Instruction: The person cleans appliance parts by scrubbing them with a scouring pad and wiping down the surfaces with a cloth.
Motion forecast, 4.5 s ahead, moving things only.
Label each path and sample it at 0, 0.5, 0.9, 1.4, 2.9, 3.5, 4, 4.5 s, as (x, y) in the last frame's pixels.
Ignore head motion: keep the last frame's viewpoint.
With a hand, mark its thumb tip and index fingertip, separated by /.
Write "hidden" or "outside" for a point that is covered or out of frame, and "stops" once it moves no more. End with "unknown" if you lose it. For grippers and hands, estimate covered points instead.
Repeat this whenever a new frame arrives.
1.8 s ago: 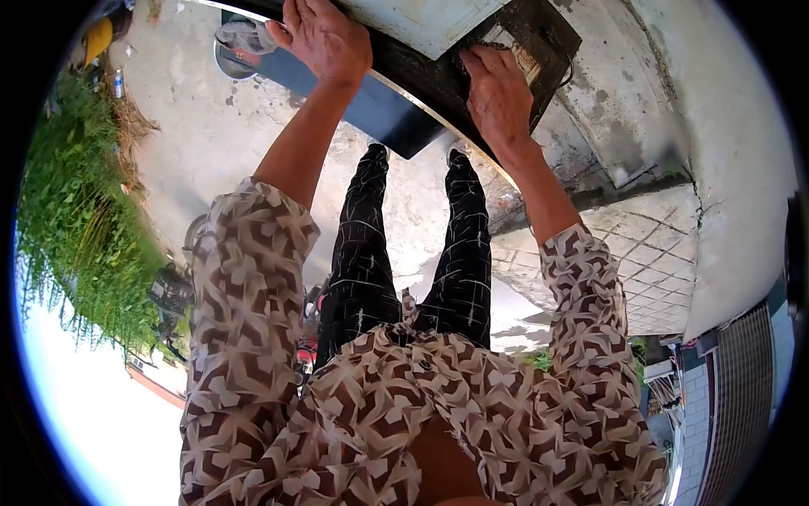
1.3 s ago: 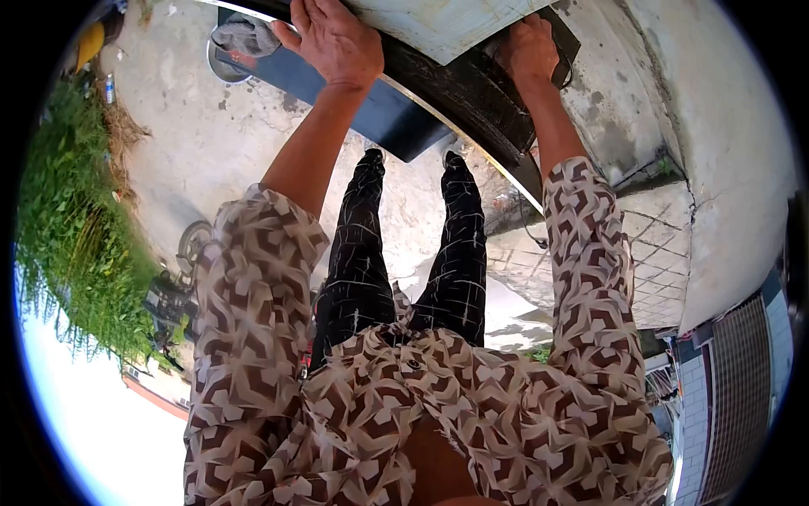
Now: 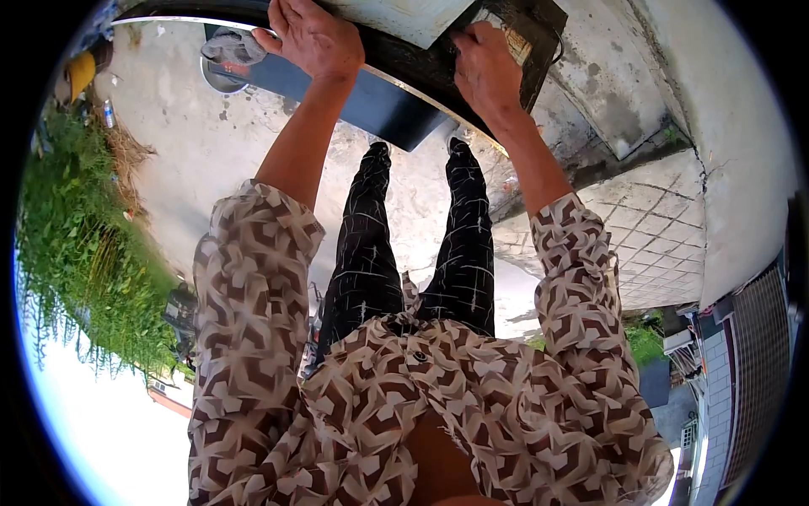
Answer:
steel wool scouring pad: (453, 48) (453, 65) (480, 80) (438, 62) (530, 77) (500, 59) (512, 37) (494, 46)
left hand: (324, 11)/outside (315, 14)/outside (314, 12)/outside (313, 11)/outside (320, 9)/(308, 5) (309, 15)/outside (314, 15)/outside unknown
right hand: (462, 62)/(454, 43) (461, 74)/(449, 58) (484, 92)/(472, 77) (460, 78)/(449, 63) (535, 89)/(530, 70) (511, 64)/(510, 58) (508, 38)/(514, 36) (496, 27)/(492, 34)

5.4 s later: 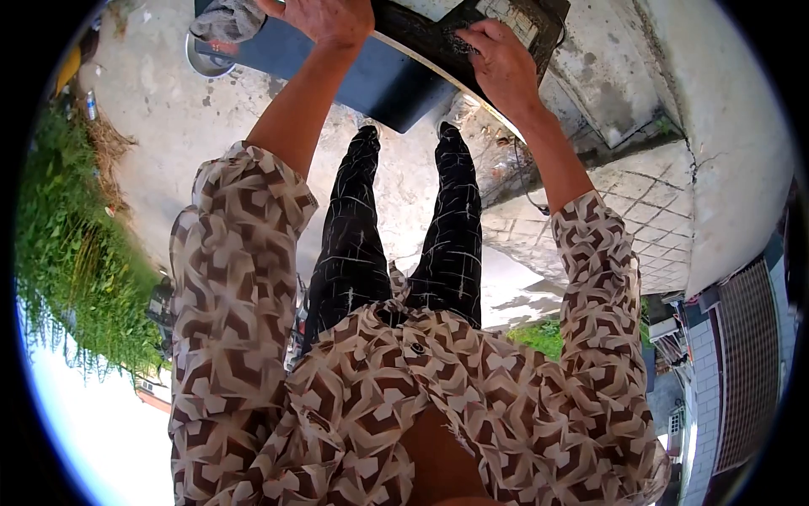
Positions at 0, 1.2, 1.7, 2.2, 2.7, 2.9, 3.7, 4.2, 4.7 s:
steel wool scouring pad: (463, 42) (492, 69) (481, 83) (480, 74) (337, 9) outside (430, 51) (352, 12) (471, 61)
left hand: outside outside outside outside outside outside outside outside (331, 4)/(357, 26)
right hand: (472, 53)/(460, 36) (495, 90)/(474, 79) (488, 99)/(471, 84) (488, 94)/(476, 71) (351, 18)/(334, 10) (306, 1)/outside (435, 60)/(423, 45) (362, 20)/(352, 4) (505, 61)/(480, 43)

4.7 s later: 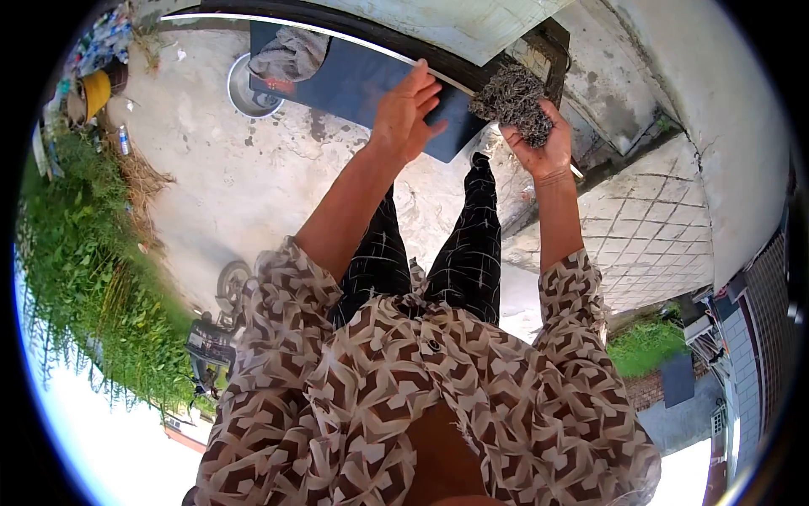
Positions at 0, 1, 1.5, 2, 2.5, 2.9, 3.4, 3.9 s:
steel wool scouring pad: (512, 101) (440, 61) (305, 13) (398, 40) (399, 40) (236, 1) (340, 6) outside
left hand: (410, 58)/(422, 74) (463, 92)/(465, 78) (305, 22)/(305, 11) (395, 39)/(382, 37) (387, 41)/(377, 30) (239, 3)/(235, 7) (340, 11)/(327, 6) outside
right hand: (536, 100)/(517, 87) (478, 104)/(485, 73) (490, 105)/(494, 75) (492, 111)/(499, 75) (491, 111)/(495, 73) (498, 115)/(499, 75) (504, 116)/(503, 75) (495, 114)/(497, 75)

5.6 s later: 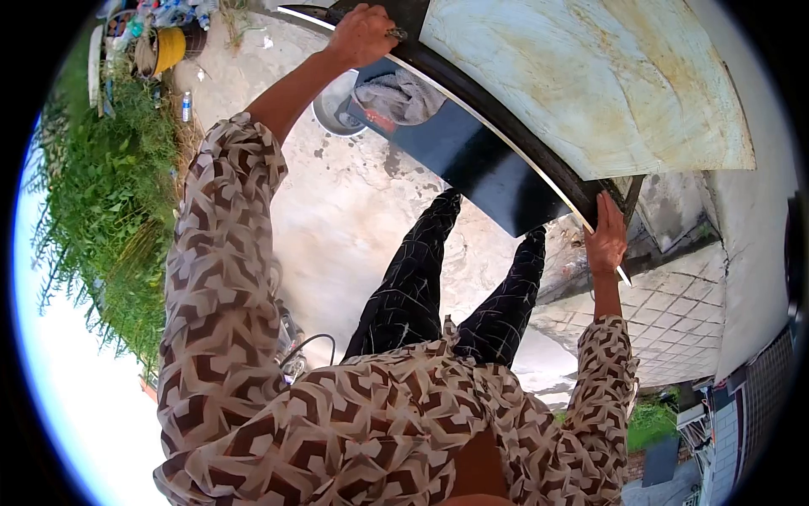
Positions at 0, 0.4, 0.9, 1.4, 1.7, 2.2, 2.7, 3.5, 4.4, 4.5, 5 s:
steel wool scouring pad: (396, 34) (421, 50) (542, 148) (391, 8) (502, 114) (533, 164) (542, 146) (535, 142) (357, 21) hidden hidden
left hand: (387, 39)/(389, 40) (406, 52)/(407, 43) (523, 143)/(515, 138) (405, 18)/(398, 14) (473, 91)/(500, 92) (515, 147)/(519, 124) (362, 19)/(367, 31) (367, 21)/(372, 33) (306, 5)/(314, 2) (305, 8)/(314, 3) (307, 8)/(321, 3)
right hand: (589, 227)/(601, 193) (592, 229)/(605, 194) (590, 230)/(604, 194) (591, 226)/(606, 192) (578, 199)/(599, 171) (528, 170)/(543, 141) (548, 157)/(549, 137) (543, 149)/(536, 131) (360, 18)/(362, 10) (354, 12)/(357, 6) (357, 11)/(357, 3)

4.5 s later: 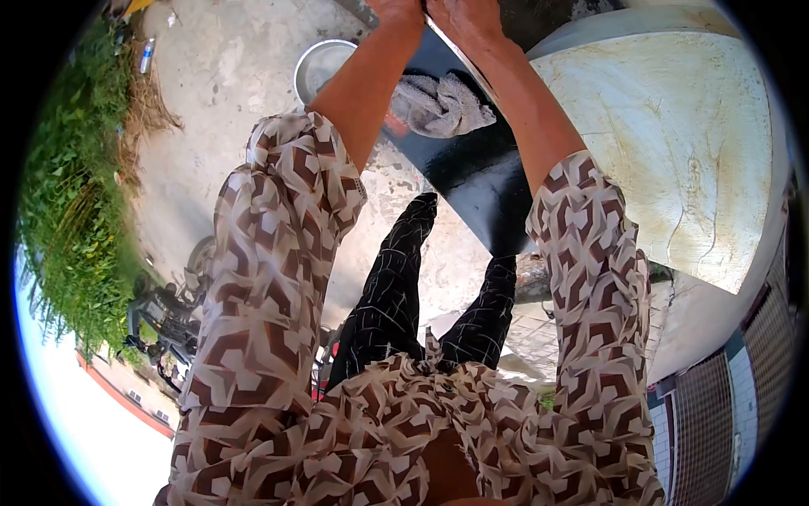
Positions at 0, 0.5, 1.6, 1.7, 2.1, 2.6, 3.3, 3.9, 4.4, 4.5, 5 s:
steel wool scouring pad: hidden hidden outside (438, 13) (486, 73) (567, 200) (582, 233) (444, 8) (452, 15) outside outside
right hand: outside outside (447, 10)/(444, 10) (473, 40)/(468, 36) (501, 81)/(497, 72) (579, 217)/(571, 210) (581, 247)/(587, 228) (455, 18)/(454, 10) (450, 6)/(459, 14) outside outside

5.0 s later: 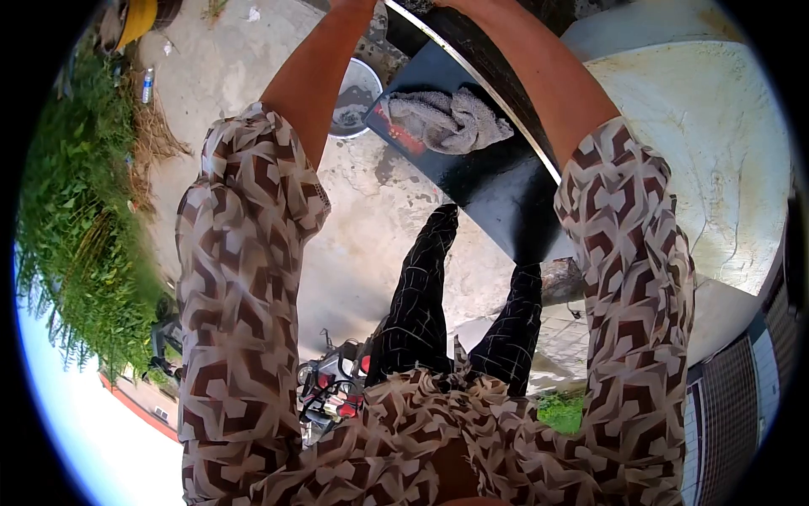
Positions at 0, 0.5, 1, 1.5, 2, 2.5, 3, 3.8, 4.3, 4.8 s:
steel wool scouring pad: (419, 9) (416, 9) (433, 20) (448, 36) (451, 39) (454, 42) (599, 229) (445, 281) (306, 238) (287, 197)
gray cloth: (449, 120) (449, 120) (449, 120) (449, 120) (449, 120) (449, 120) (449, 120) (449, 120) (449, 120) (398, 112)
left hand: outside outside outside outside outside outside outside (433, 275)/(443, 265) (279, 230)/(301, 216) (271, 186)/(286, 180)
right hand: outside outside (419, 7)/(425, 9) (442, 18)/(440, 14) (442, 23)/(439, 19) (478, 62)/(470, 42) (612, 233)/(608, 220) (488, 308)/(490, 274) (433, 224)/(440, 198) (405, 122)/(418, 98)

